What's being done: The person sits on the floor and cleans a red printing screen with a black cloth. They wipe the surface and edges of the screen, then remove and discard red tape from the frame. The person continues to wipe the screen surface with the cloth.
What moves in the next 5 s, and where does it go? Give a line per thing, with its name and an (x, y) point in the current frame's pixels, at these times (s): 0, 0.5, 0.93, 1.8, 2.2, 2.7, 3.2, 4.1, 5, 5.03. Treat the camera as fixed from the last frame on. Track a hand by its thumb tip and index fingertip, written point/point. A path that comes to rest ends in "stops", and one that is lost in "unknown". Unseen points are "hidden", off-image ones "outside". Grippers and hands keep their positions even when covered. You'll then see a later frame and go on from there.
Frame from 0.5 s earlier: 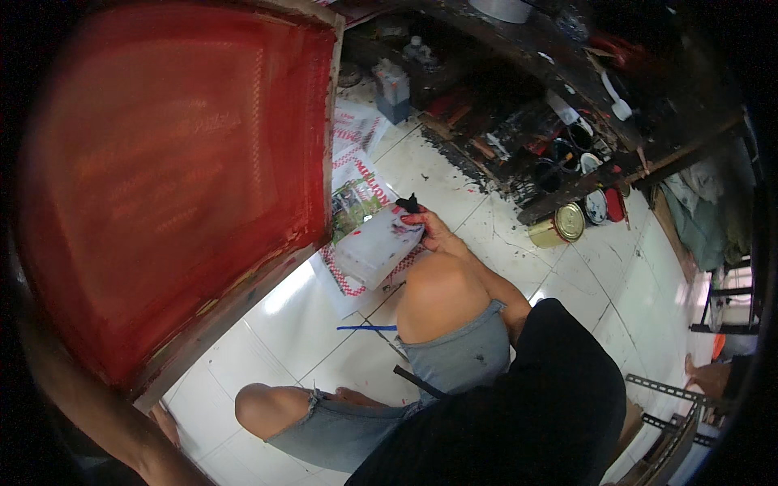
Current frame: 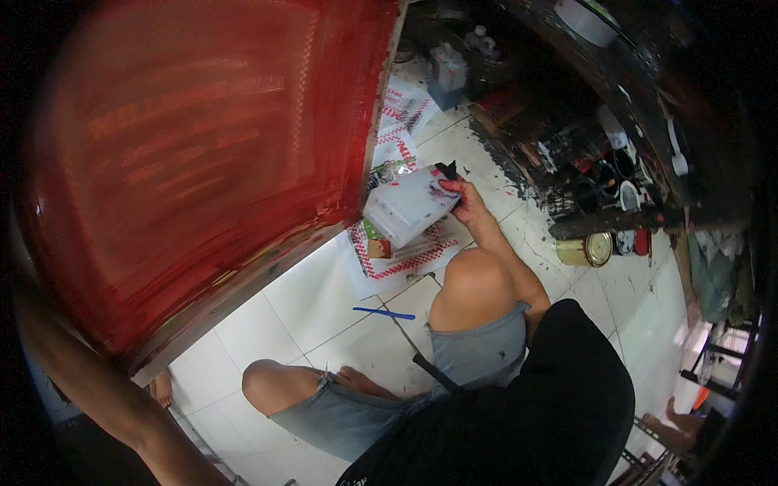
red printing screen with wooden frame: hidden (185, 142) (188, 113) (141, 155) (155, 134) (163, 107) (158, 104) (154, 128) (152, 140) (153, 139)
ink-stained black cloth: (446, 171) (462, 127) (464, 136) (468, 161) (424, 174) (397, 217) (392, 23) (351, 134) (341, 165) (341, 169)
translucent plastic solvent bottle: (408, 207) (427, 149) (443, 112) (404, 174) (408, 222) (390, 196) (401, 225) stops
right hand: (443, 184)/(437, 168) (461, 134)/(453, 130) (478, 109)/(467, 105) (456, 163)/(450, 152) (419, 195)/(428, 160) (413, 229)/(402, 208) (385, 21)/(394, 15) (354, 134)/(357, 126) (342, 172)/(340, 159) (343, 175)/(340, 162)

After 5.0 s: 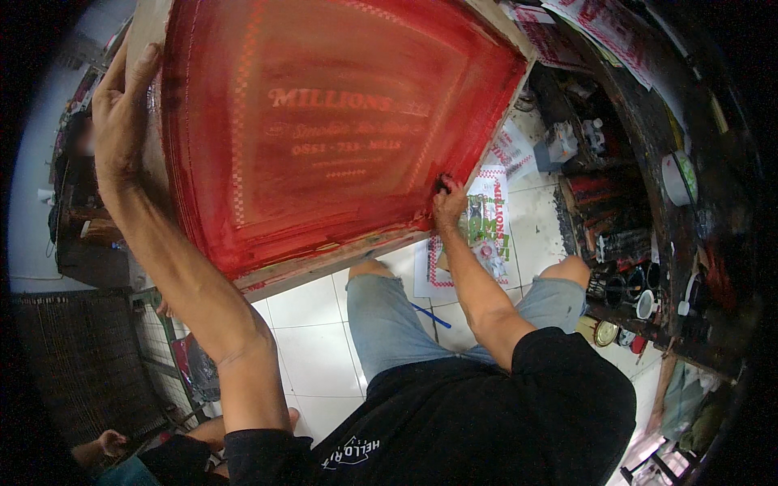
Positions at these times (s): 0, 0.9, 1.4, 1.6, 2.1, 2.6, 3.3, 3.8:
red printing screen with wooden frame: (338, 122) (341, 118) (344, 115) (347, 115) (346, 114) (338, 115) (340, 116) (355, 113)
ink-stained black cloth: (442, 185) (451, 164) (513, 76) (485, 120) (471, 147) (476, 123) (414, 204) (437, 204)
left hand: (152, 47)/(147, 29) (159, 38)/(153, 14) (162, 35)/(154, 9) (170, 28)/(163, 10) (165, 32)/(161, 13) (155, 31)/(152, 13) (164, 22)/(166, 8) (180, 3)/outside
right hand: (443, 191)/(444, 178) (445, 166)/(459, 153) (511, 85)/(513, 69) (485, 131)/(486, 116) (471, 148)/(472, 140) (476, 131)/(477, 122) (415, 210)/(415, 204) (436, 208)/(436, 201)

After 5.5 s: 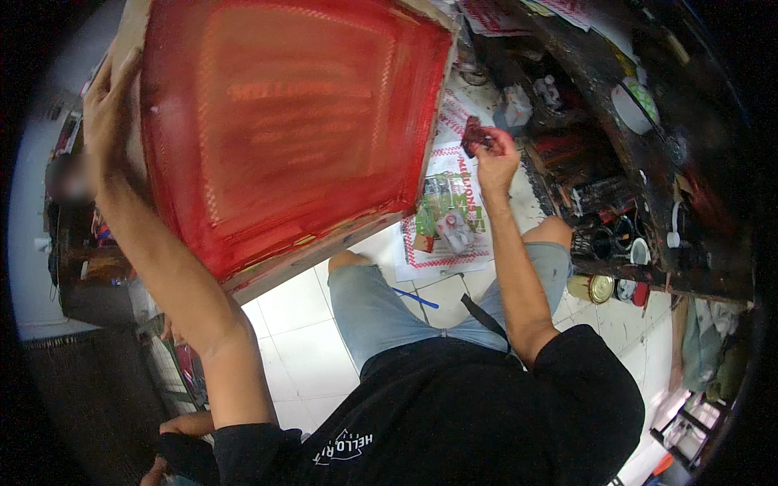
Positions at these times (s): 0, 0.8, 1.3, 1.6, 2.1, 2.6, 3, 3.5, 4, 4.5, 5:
red printing screen with wooden frame: (289, 119) (301, 93) (285, 117) (263, 141) (250, 170) (251, 166) hidden hidden hidden hidden hidden
ink-stained black cloth: (474, 136) (440, 195) stops
dark navy cloth: hidden hidden hidden hidden hidden hidden hidden (357, 92) (349, 96) (364, 79) (340, 85)
left hand: (130, 57)/(128, 44) (144, 52)/(138, 33) (121, 80)/(116, 59) (102, 135)/(90, 117) (100, 187)/(87, 168) (97, 191)/(84, 174) unknown
right hand: (468, 146)/(474, 133) (495, 183)/(496, 170) (497, 193)/(499, 179) (491, 193)/(494, 180) (511, 196)/(515, 181) (550, 103)/(549, 92) (460, 107)/(461, 103) (376, 102)/(376, 95) (361, 105)/(357, 98) (371, 77)/(369, 75) (340, 87)/(338, 84)

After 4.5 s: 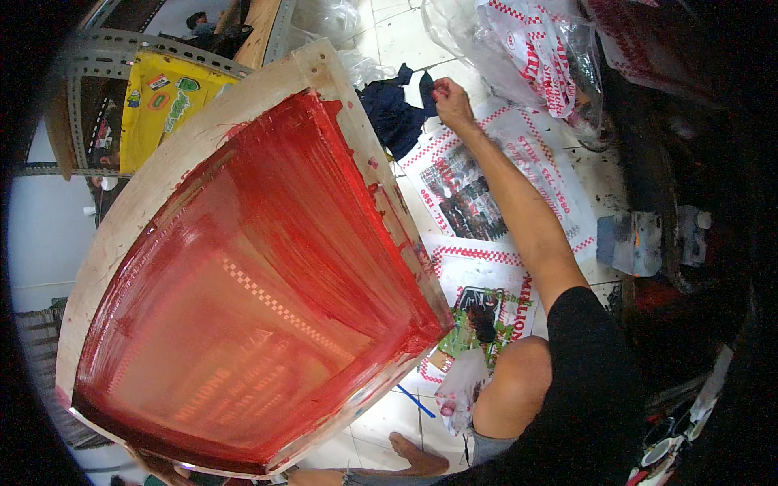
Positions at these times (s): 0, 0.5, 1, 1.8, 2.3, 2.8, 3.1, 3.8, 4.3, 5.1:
red printing screen with wooden frame: hidden hidden hidden hidden hidden (228, 311) (210, 352) (202, 432) (189, 468) outside
dark navy cloth: (419, 100) (384, 105) (396, 115) (398, 118) (439, 109) (473, 377) outside outside outside (538, 344)
right hand: (433, 94)/(431, 89) (386, 105)/(385, 99) (408, 107)/(408, 104) (402, 117)/(403, 111) (453, 91)/(447, 84) (579, 149)/(553, 94) outside unknown

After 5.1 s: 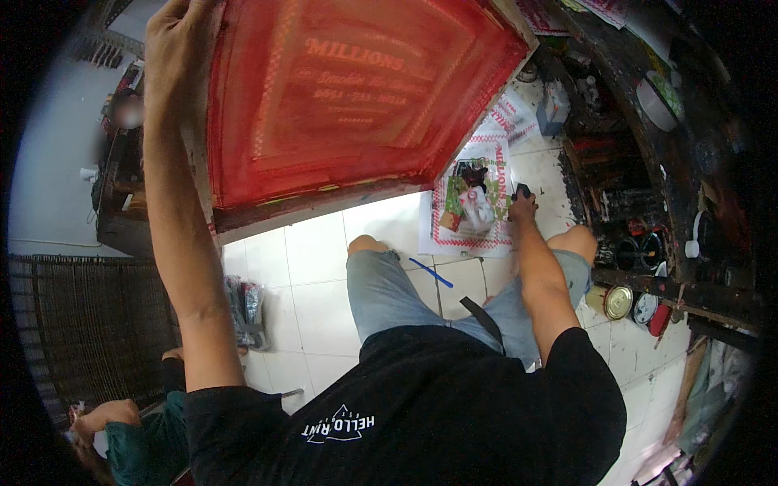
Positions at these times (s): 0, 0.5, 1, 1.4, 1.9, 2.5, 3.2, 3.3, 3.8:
red printing screen with wooden frame: (350, 75) (344, 69) (342, 75) (339, 77) (329, 79) (336, 78) (324, 69) (332, 64) (332, 71)
translucent plastic solvent bottle: (475, 209) (475, 209) (475, 209) (498, 199) (557, 169) stops
dark navy cloth: (521, 192) (526, 169) (508, 181) (519, 187) (502, 194) (486, 201) (470, 228) stops
small dark cloth scrap: hidden hidden hidden hidden hidden hidden hidden (469, 175) (490, 118)
left hand: outside outside outside outside outside outside outside outside (204, 5)/outside
right hand: (511, 206)/(520, 193) (527, 173)/(530, 169) (487, 182)/(504, 181) (501, 203)/(523, 189) (553, 176)/(581, 171) (478, 204)/(487, 198) (477, 206)/(483, 197) (472, 179)/(479, 176) (482, 118)/(488, 112)

